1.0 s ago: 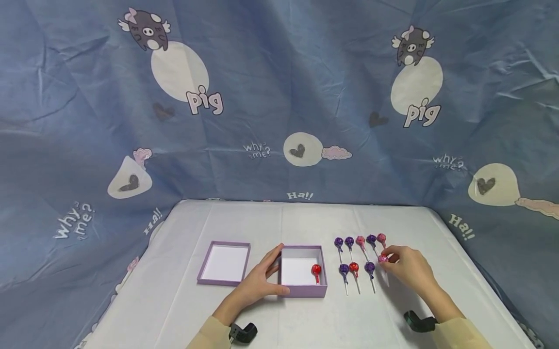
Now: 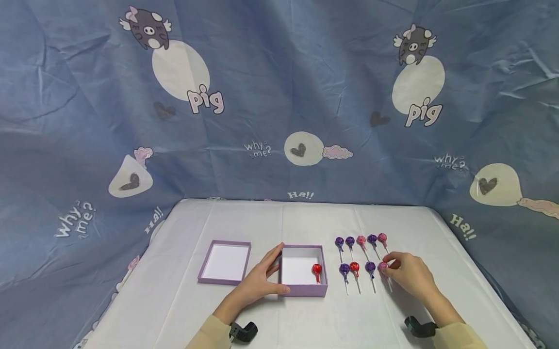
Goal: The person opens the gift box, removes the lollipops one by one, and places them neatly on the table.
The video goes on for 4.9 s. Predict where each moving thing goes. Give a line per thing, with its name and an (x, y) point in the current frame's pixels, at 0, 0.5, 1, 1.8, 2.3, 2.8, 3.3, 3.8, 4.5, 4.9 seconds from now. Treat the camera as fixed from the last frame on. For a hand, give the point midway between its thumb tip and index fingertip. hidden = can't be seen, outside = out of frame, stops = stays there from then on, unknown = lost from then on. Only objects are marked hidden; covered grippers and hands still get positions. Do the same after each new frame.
right hand: (378, 266) (381, 259) (373, 248) (340, 251) (317, 255) (309, 257) (303, 265) (300, 266) (299, 274) (300, 273)

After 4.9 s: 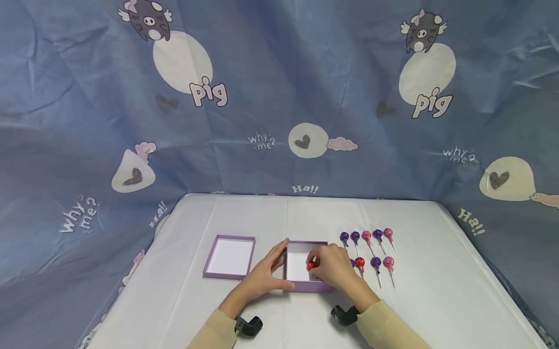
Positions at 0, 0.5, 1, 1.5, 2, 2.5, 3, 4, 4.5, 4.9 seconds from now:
red lollipop: (312, 267) (312, 256) (310, 249) (311, 246) (314, 242) (327, 236) (348, 232) (384, 234) (393, 241) (399, 247)
right hand: (304, 268) (304, 258) (302, 249) (303, 245) (305, 241) (318, 235) (340, 231) (375, 232) (384, 238) (390, 245)

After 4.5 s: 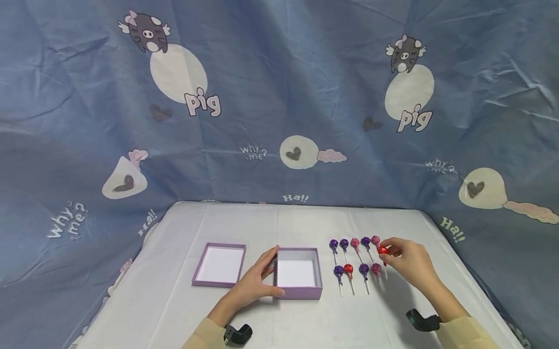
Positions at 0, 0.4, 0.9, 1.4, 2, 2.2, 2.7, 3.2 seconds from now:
red lollipop: (383, 253) (389, 259) (389, 270) stops
right hand: (374, 251) (380, 258) (380, 269) (380, 270) (380, 269) (380, 269) (382, 259) (370, 255)

